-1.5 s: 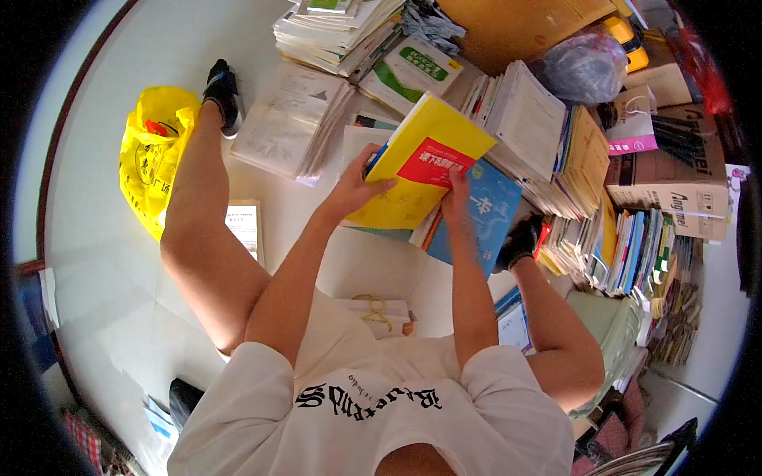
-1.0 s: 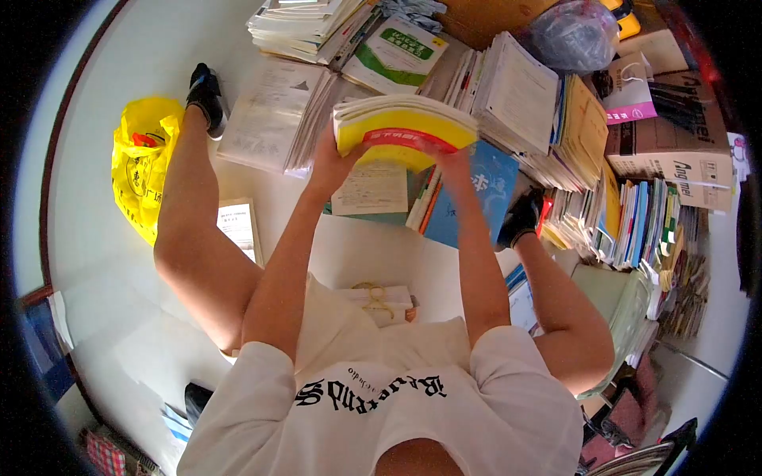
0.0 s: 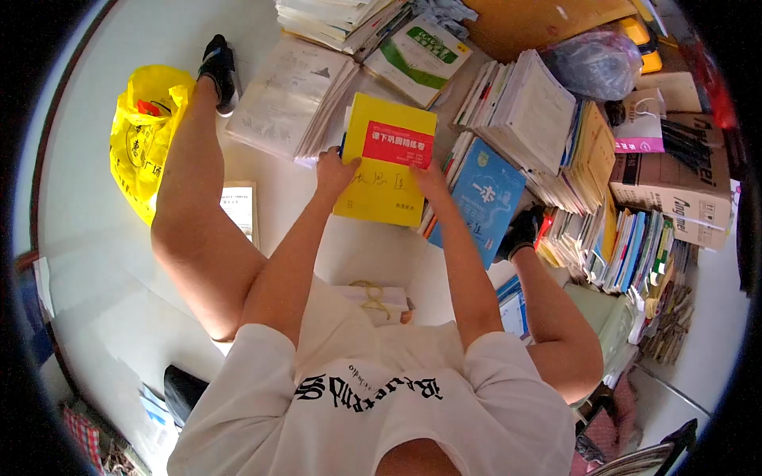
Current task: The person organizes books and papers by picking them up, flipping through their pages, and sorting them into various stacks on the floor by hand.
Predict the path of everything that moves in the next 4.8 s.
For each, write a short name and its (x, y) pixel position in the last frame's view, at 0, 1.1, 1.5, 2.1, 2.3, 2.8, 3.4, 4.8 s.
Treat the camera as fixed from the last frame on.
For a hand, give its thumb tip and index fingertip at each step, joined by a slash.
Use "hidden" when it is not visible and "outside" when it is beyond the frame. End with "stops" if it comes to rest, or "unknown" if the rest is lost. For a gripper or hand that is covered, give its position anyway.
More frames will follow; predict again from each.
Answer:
stack of books with yellow and red cover: (387, 161) (423, 138) (418, 147) (406, 144) (390, 157) stops
white and green workbook: (419, 59) (419, 59) (419, 59) (419, 59) (419, 59) (419, 59) (419, 59) (435, 72)
left hand: (358, 162)/(342, 153) (399, 145)/(378, 108) (401, 145)/(371, 103) (387, 129)/(371, 112) (375, 136)/(359, 129) (367, 143)/(340, 130) (360, 149)/(339, 132) (362, 153)/(364, 136)
right hand: (413, 162)/(425, 156) (435, 156)/(450, 141) (426, 183)/(437, 155) (435, 133)/(440, 123) (416, 133)/(419, 130) (417, 152)/(429, 152) (421, 137)/(443, 130) (470, 120)/(460, 99)

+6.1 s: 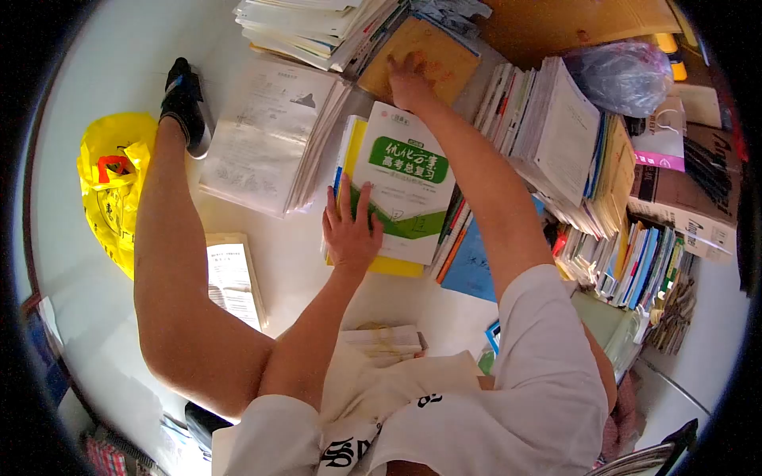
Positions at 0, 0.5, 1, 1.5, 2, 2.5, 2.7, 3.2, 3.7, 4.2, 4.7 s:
white and green workbook: (402, 182) (405, 182) (407, 181) (416, 144) stops
tan exercise book with red title: (423, 63) (429, 65) (453, 47) (419, 208) (404, 223) (391, 198) (391, 204) (439, 186) (419, 196) (407, 220) (413, 204)
right hand: (387, 89)/(391, 58) (399, 89)/(406, 78) (476, 62)/(471, 37) (422, 265)/(416, 239) (452, 222)/(470, 200) (425, 233)/(430, 210) (447, 226)/(445, 215) (501, 223)/(503, 206) (460, 223)/(460, 210) (451, 222)/(454, 207) (463, 221)/(468, 205)

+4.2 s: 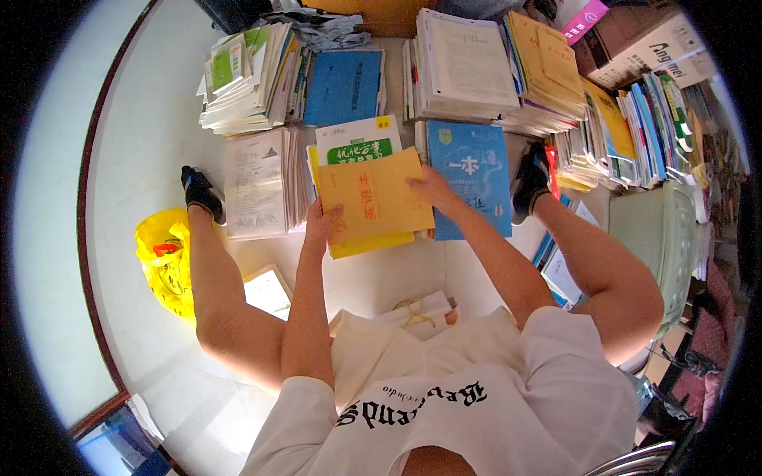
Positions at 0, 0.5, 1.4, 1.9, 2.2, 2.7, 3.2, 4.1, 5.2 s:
tan exercise book with red title: (375, 198) (371, 182) (356, 190) (356, 190) (344, 185) (351, 195) (329, 178) (541, 63) (549, 61)
small tan notebook: (555, 62) (555, 62) (555, 62) (552, 61) (553, 59) (553, 62) (569, 68) (601, 44) (558, 56)
left hand: (342, 206)/(338, 194) (313, 203)/(318, 193) (328, 208)/(319, 192) (332, 199)/(319, 182) (319, 191)/(301, 176) (324, 203)/(312, 187) (304, 185)/(291, 172) (533, 35)/(527, 23) (358, 188)/(347, 165)
right hand: (405, 180)/(405, 169) (413, 174)/(414, 161) (526, 68)/(533, 65) (533, 63)/(555, 55) (535, 60)/(553, 55) (535, 57)/(561, 53) (574, 69)/(593, 64) (618, 51)/(613, 47) (356, 76)/(367, 68)

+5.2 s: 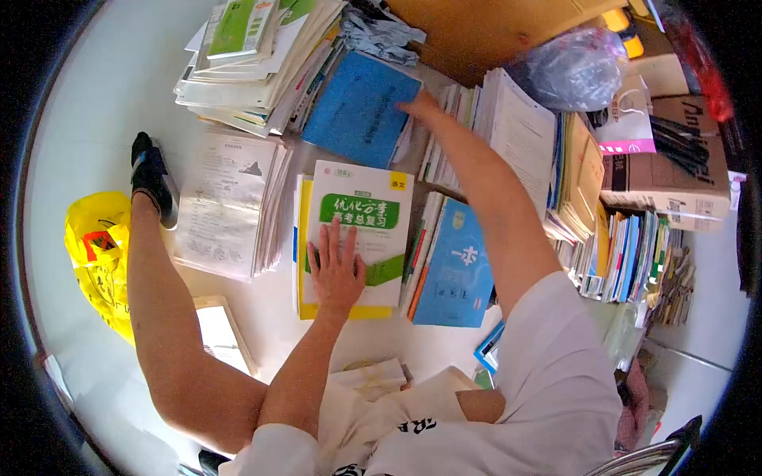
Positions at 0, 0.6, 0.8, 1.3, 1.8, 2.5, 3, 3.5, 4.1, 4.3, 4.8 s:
blue notebook with black title: (361, 109) (359, 110) (359, 112) (355, 112) (427, 122) (360, 265) (359, 262) (355, 264) (354, 276) (359, 264) (366, 251)
left hand: (354, 257)/(351, 227) (356, 257)/(353, 228) (356, 257)/(352, 228) (356, 258)/(353, 230) (360, 265)/(352, 240) (309, 291)/(306, 280) (303, 298)/(311, 288) (285, 307)/(316, 286) (306, 302)/(303, 288) (305, 303)/(299, 290) (311, 306)/(288, 306)
right hand: (390, 105)/(403, 98) (390, 102)/(422, 80) (389, 100)/(428, 78) (387, 96)/(391, 95) (469, 92)/(468, 67) (371, 319)/(358, 296) (367, 320)/(358, 304) (365, 297)/(363, 286) (384, 258)/(382, 247) (399, 240)/(395, 224) (411, 204)/(407, 193)

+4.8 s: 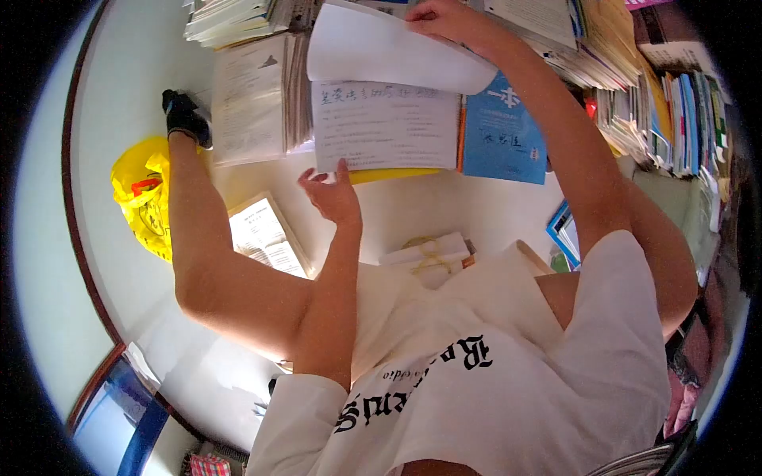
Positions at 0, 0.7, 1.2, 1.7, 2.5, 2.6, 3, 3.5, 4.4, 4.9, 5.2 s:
blue notebook with black title: (388, 95) (387, 85) (389, 98) (389, 112) (388, 85) (389, 84) (389, 86) (388, 97) (387, 86) (386, 80) (387, 88)
left hand: (342, 163)/(320, 169) (344, 160)/(315, 162) (344, 160)/(323, 161) (335, 163)/(323, 162) (336, 159)/(334, 168) (335, 159)/(334, 168) (335, 160)/(334, 170) (333, 162)/(336, 168) (303, 171)/(332, 167) (333, 158)/(333, 164) (334, 158)/(333, 163)
right hand: (410, 30)/(407, 26) (401, 4)/(399, 4) (392, 25)/(388, 21) (395, 60)/(392, 55) outside outside outside (386, 26)/(384, 20) (409, 9)/(408, 7) (407, 1)/outside (404, 8)/(403, 5)

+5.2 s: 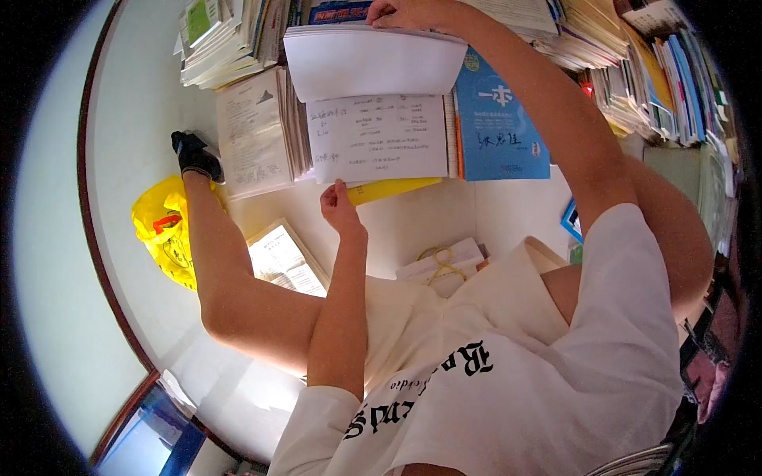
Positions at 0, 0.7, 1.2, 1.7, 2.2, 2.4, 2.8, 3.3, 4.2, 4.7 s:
stack of books with yellow and red cover: (389, 188) (389, 188) (389, 188) (389, 188) (389, 188) (389, 188) (389, 188) (384, 188) (332, 52) (331, 112)
white and green workbook: hidden hidden (401, 64) (401, 64) (401, 64) (401, 64) (401, 64) (396, 63) (353, 60) (374, 126)
blue notebook with black title: (376, 107) (376, 119) (378, 133) (374, 139) (368, 120) (369, 119) (362, 124) (365, 126) (358, 117) (373, 142)
left hand: (338, 181)/(339, 186) (317, 190)/(338, 184) (312, 191)/(337, 182) (342, 167)/(329, 162) (340, 144)/(324, 128) (346, 145)/(326, 137) (337, 136)/(332, 135) (343, 138)/(345, 132) (333, 154)/(302, 124) (348, 160)/(331, 138)
right hand: (375, 27)/(375, 24) (375, 46)/(369, 45) (375, 68)/(366, 66) (390, 106)/(391, 87) (404, 112)/(414, 104) (403, 109)/(418, 90) (394, 125)/(415, 94) (389, 124)/(409, 92) (387, 118)/(398, 83) (404, 142)/(405, 97)

